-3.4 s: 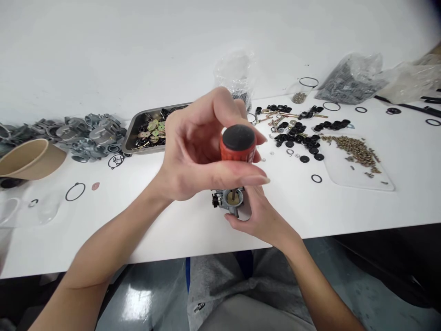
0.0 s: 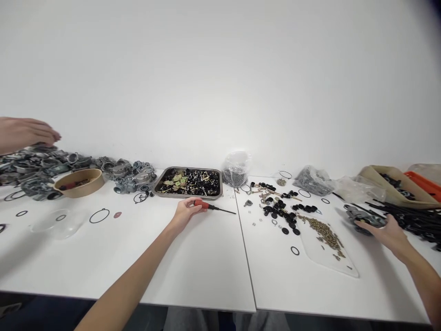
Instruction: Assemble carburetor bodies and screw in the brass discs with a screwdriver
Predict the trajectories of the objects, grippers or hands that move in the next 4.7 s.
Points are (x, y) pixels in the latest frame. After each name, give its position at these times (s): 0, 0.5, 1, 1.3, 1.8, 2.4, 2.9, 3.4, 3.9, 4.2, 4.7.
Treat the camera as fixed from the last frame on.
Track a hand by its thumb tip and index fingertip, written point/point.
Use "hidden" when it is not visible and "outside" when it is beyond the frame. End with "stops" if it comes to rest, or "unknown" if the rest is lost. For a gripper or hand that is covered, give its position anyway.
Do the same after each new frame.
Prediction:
left hand: (203, 205)/(202, 200) (206, 212)/(207, 208) stops
right hand: (353, 215)/(381, 206) (284, 192)/(282, 187) (260, 185)/(260, 183) (260, 184)/(262, 183) (260, 162)/(258, 157) (260, 175)/(262, 176) (257, 170)/(258, 168) (261, 169)/(262, 168) (268, 187)/(269, 185) (265, 187)/(266, 186) (276, 197)/(274, 196)

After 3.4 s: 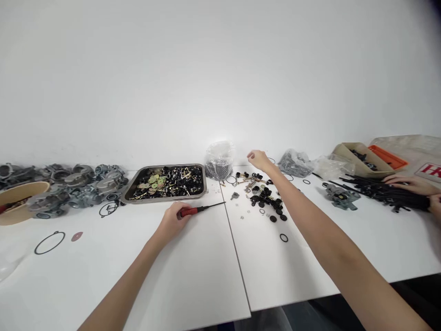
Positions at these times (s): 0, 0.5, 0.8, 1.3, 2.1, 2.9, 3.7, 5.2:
right hand: (245, 158)/(246, 157) (253, 175)/(254, 174) (251, 176)/(251, 175) (262, 185)/(259, 184) (259, 199)/(255, 197) (260, 186)/(259, 189) (264, 204)/(257, 202) (250, 177)/(246, 175)

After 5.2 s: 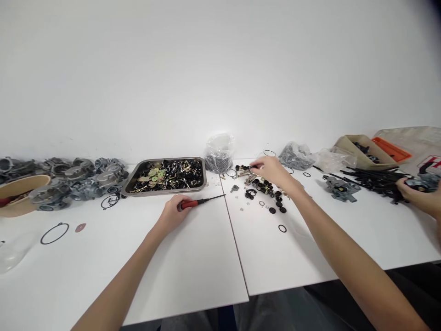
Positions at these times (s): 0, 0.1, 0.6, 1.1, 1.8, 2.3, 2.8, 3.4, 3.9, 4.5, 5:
right hand: (251, 169)/(247, 168) (239, 151)/(236, 148) (261, 169)/(259, 171) (263, 191)/(265, 190) (244, 154)/(244, 153) (274, 213)/(273, 211) (281, 211)/(279, 211) (277, 214)/(273, 212) (254, 181)/(254, 177) (271, 183)/(271, 187) (278, 205)/(277, 207)

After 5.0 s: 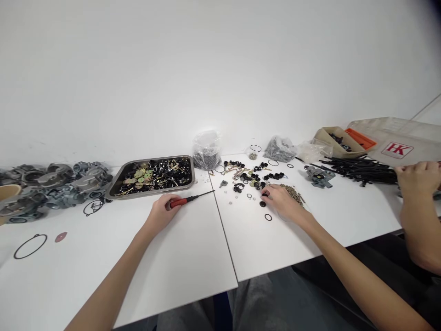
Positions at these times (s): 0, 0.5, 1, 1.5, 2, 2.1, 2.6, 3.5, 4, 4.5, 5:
round black cap: (263, 204) (260, 202) (215, 132) hidden hidden hidden hidden hidden hidden hidden hidden
left hand: (181, 204)/(180, 199) (180, 204)/(180, 200) (180, 204)/(180, 199) (181, 204)/(180, 199) (181, 204)/(180, 199) (181, 204)/(180, 199) (181, 204)/(180, 199) (180, 204)/(180, 199) (180, 204)/(181, 199) (179, 203)/(181, 197) (141, 187)/(143, 180)
right hand: (264, 195)/(263, 197) (260, 204)/(257, 206) (216, 134)/(216, 128) (263, 184)/(261, 181) (252, 184)/(248, 180) (256, 177)/(253, 175) (260, 190)/(262, 188) (251, 176)/(255, 179) (236, 149)/(237, 149) (223, 150)/(223, 154) (203, 204)/(202, 207)

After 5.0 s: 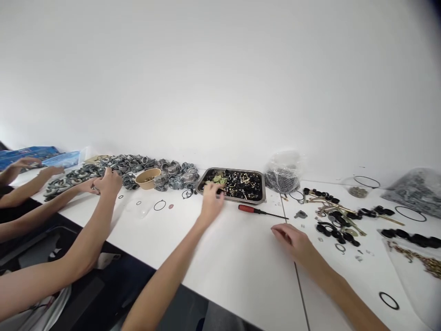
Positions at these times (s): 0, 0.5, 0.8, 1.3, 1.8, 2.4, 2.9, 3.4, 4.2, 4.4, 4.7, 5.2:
grey carburetor body: (189, 177) (187, 175) (190, 170) (242, 214) (281, 266) (277, 270) stops
brass shaft with black lever: hidden hidden hidden hidden hidden hidden hidden (311, 197) (270, 211) (271, 213) (268, 219) (266, 217)
left hand: (220, 192)/(222, 187) (199, 178)/(195, 172) (195, 174)/(192, 161) (238, 228)/(236, 191) (270, 279)/(275, 236) (272, 263)/(272, 242) (269, 258)/(274, 238) (251, 219)/(253, 225) (272, 220)/(275, 211) (274, 222)/(274, 210) (274, 218)/(268, 208) (271, 217)/(264, 209)
right hand: (275, 229)/(271, 233) (274, 230)/(270, 231) (274, 232)/(269, 230) (282, 230)/(273, 218) (293, 268)/(287, 260) (276, 269)/(279, 270) (288, 258)/(290, 252) (314, 205)/(312, 202) (271, 214)/(268, 210) (271, 215)/(273, 206) (292, 214)/(290, 210) (349, 233)/(351, 231)

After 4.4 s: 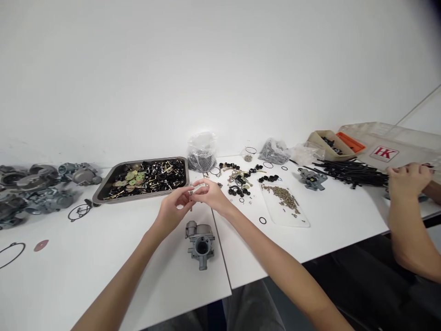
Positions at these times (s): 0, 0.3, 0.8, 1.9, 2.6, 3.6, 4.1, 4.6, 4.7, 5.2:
brass shaft with black lever: (191, 194) (188, 201) (187, 200) (185, 200) (182, 199) (195, 208) (168, 246) (179, 245) (179, 245) (189, 249)
black plastic lever piece: hidden hidden hidden (233, 192) (228, 189) (192, 202) (158, 239) (170, 237) (171, 237) (186, 248)
brass disc: hidden hidden (248, 181) (233, 235) (233, 235) (233, 235) hidden hidden hidden hidden
left hand: (194, 201)/(194, 190) (193, 198)/(188, 190) (191, 198)/(185, 193) (188, 195)/(185, 191) (184, 191)/(180, 189) (200, 208)/(204, 201) (165, 239)/(162, 235) (175, 237)/(172, 235) (175, 238)/(172, 236) (183, 258)/(187, 242)
right hand: (191, 197)/(193, 187) (208, 188)/(207, 185) (245, 186)/(246, 185) (251, 189)/(250, 192) (224, 192)/(225, 191) (196, 203)/(198, 178) (187, 209)/(180, 216) (184, 214)/(180, 228) (185, 211)/(181, 226) (188, 209)/(185, 222)

